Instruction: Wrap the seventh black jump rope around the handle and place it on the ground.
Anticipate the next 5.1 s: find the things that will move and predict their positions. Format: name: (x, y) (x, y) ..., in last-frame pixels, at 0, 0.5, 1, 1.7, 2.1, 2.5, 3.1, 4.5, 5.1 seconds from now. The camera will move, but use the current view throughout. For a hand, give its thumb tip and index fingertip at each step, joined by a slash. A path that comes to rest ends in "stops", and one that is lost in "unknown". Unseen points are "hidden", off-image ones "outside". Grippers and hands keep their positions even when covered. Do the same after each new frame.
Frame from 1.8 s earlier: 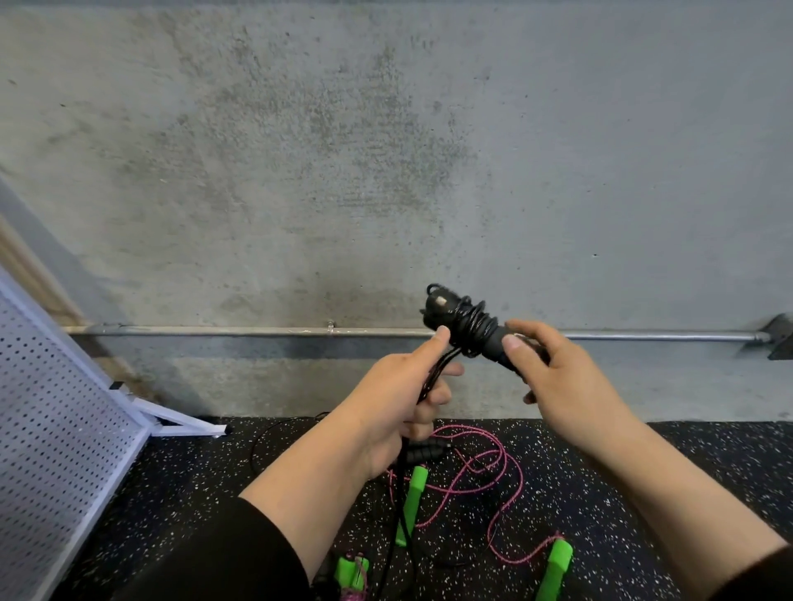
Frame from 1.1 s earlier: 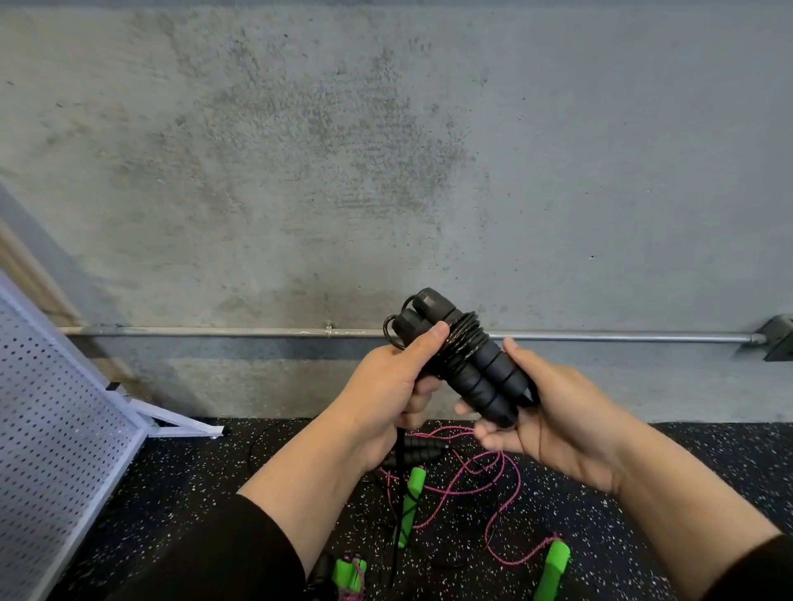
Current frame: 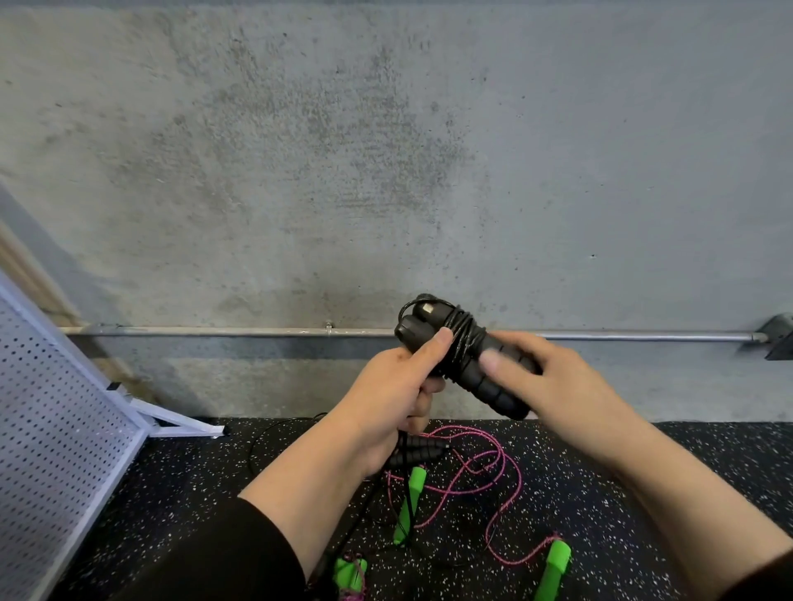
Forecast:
black jump rope with foam handles: (461, 349) (472, 325) (454, 344) (458, 324) (441, 344) (453, 350) (469, 354) (484, 373) (493, 357)
left hand: (449, 331)/(441, 367) (456, 340)/(457, 362) (452, 334)/(446, 365) (456, 329)/(462, 356) (438, 320)/(451, 359) (454, 330)/(462, 364) (459, 336)/(448, 373) (442, 371)/(467, 384) (446, 351)/(468, 334)
right hand: (476, 351)/(474, 345) (504, 337)/(491, 331) (460, 373)/(475, 332) (492, 340)/(476, 325) (450, 375)/(452, 343) (477, 362)/(472, 355) (500, 339)/(459, 379) (472, 375)/(487, 339) (475, 341)/(496, 320)

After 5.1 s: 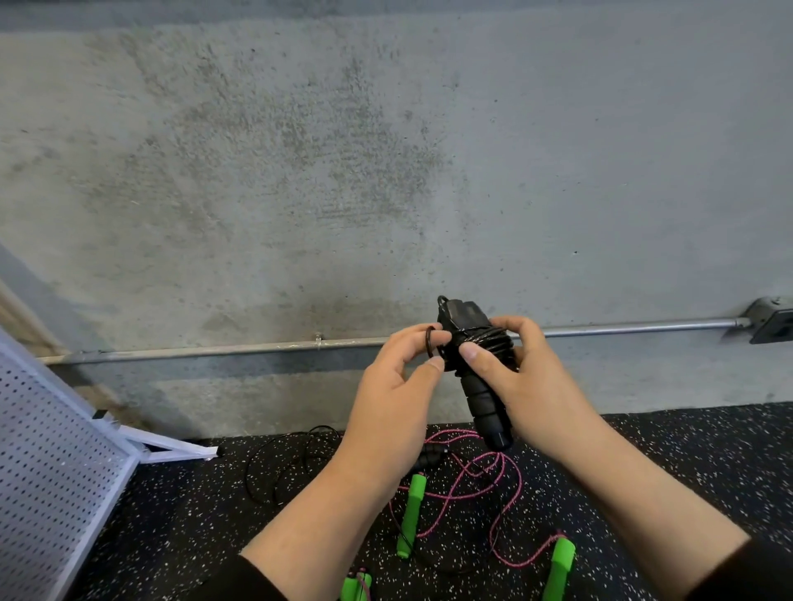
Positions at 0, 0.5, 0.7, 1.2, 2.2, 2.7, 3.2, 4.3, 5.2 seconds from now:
black jump rope with foam handles: (481, 362) (480, 366) (472, 369) (467, 369) (476, 397) (475, 398) (474, 393) (474, 373) (457, 366)
left hand: (433, 359)/(454, 341) (441, 344)/(436, 322) (440, 345)/(436, 333) (415, 326)/(408, 311) (453, 358)/(455, 335) (452, 355)/(454, 323) (448, 354)/(454, 318) (444, 351)/(435, 341) (434, 348)/(435, 363)
right hand: (463, 346)/(483, 324) (473, 354)/(482, 327) (464, 356)/(473, 327) (468, 348)/(465, 329) (474, 341)/(459, 354) (457, 347)/(472, 338) (467, 343)/(471, 340) (439, 374)/(473, 332) (436, 407)/(459, 317)

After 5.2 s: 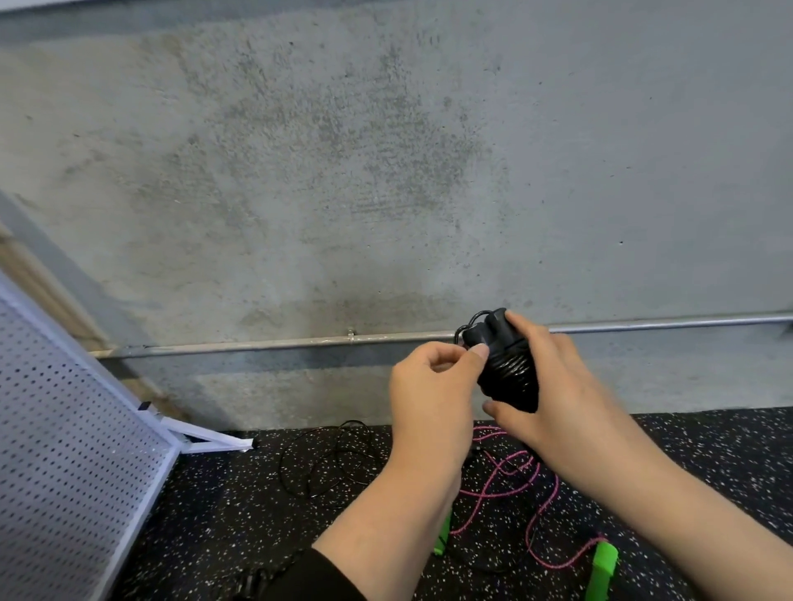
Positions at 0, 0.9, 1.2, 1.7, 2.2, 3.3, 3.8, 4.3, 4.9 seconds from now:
left hand: (481, 344)/(482, 359) (443, 335)/(458, 350) (450, 357)/(456, 377) (456, 333)/(469, 352) (450, 330)/(457, 317) (448, 327)/(464, 322) (461, 344)/(459, 340) (429, 321)/(440, 354) (441, 319)/(455, 347)
right hand: (482, 404)/(506, 311) (478, 360)/(511, 303) (473, 375)/(483, 351) (493, 345)/(489, 351) (511, 335)/(477, 344) (494, 345)/(489, 351) (504, 360)/(498, 348) (468, 364)/(473, 350) (494, 337)/(489, 350)

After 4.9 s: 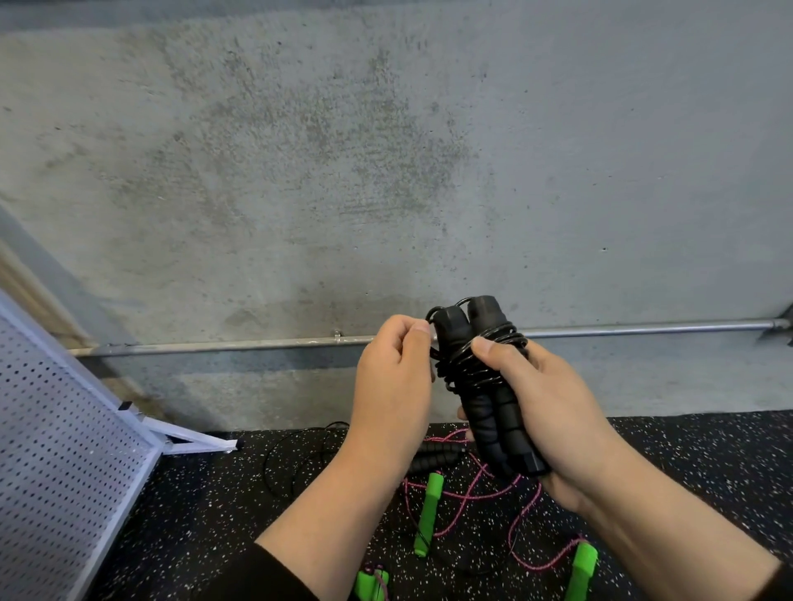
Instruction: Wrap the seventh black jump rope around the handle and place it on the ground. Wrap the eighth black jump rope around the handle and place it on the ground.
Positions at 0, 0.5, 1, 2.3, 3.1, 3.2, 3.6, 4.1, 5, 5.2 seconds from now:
black jump rope with foam handles: (483, 372) (489, 375) (499, 356) (438, 384) (316, 575) (315, 587) (310, 599) (305, 581) (300, 555) (315, 541)
left hand: (424, 322)/(437, 350) (442, 324)/(446, 357) (446, 318)/(441, 353) (387, 348)/(411, 351) (298, 541)/(304, 524) (296, 566)/(304, 558) (291, 590)/(304, 583) (287, 587)/(279, 573) (330, 533)/(333, 532) (320, 564)/(316, 539)
right hand: (474, 341)/(469, 353) (481, 332)/(468, 349) (466, 350)/(481, 336) (410, 366)/(419, 354) (317, 565)/(323, 549) (320, 579)/(322, 565) (310, 599)/(316, 588) (301, 597)/(320, 561) (356, 562)/(363, 552) (342, 578)/(344, 557)

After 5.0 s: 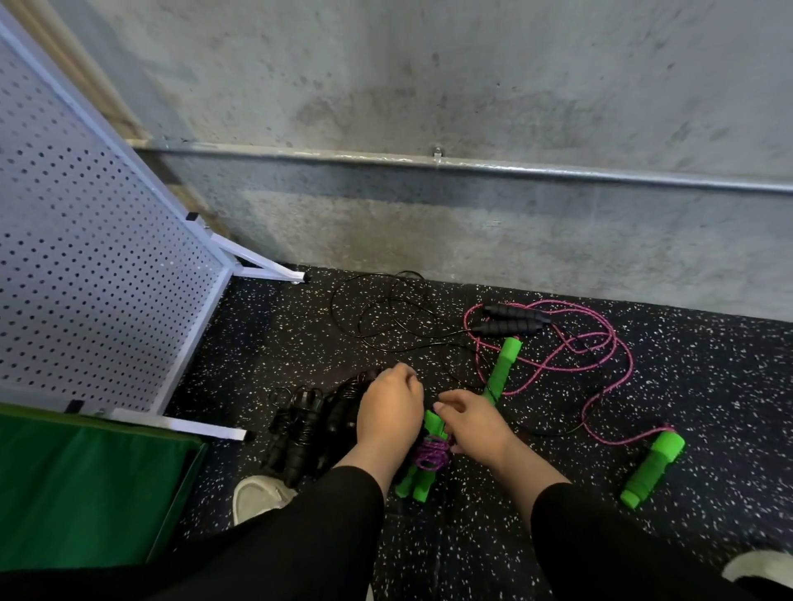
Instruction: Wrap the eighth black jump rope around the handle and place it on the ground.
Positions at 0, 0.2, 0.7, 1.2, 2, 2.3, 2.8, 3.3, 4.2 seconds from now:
black jump rope with foam handles: (378, 387) (391, 376) (391, 398) (385, 409) (378, 426) (382, 425) (380, 423) (379, 434) (380, 417)
bundled black jump rope: hidden hidden (421, 413) (423, 429) (420, 443) (423, 440) (423, 443) (423, 454) (421, 442)
left hand: (411, 373)/(412, 372) (396, 397)/(391, 375) (390, 412)/(377, 408) (382, 433)/(358, 395) (381, 444)/(349, 410) (380, 442)/(360, 422) (380, 446)/(360, 439) (389, 464)/(349, 430) (392, 425)/(356, 400)
right hand: (434, 404)/(438, 395) (419, 414)/(418, 396) (411, 428)/(413, 408) (414, 447)/(436, 418) (409, 455)/(437, 424) (413, 456)/(440, 422) (415, 466)/(438, 435) (412, 476)/(440, 447) (409, 456)/(444, 415)

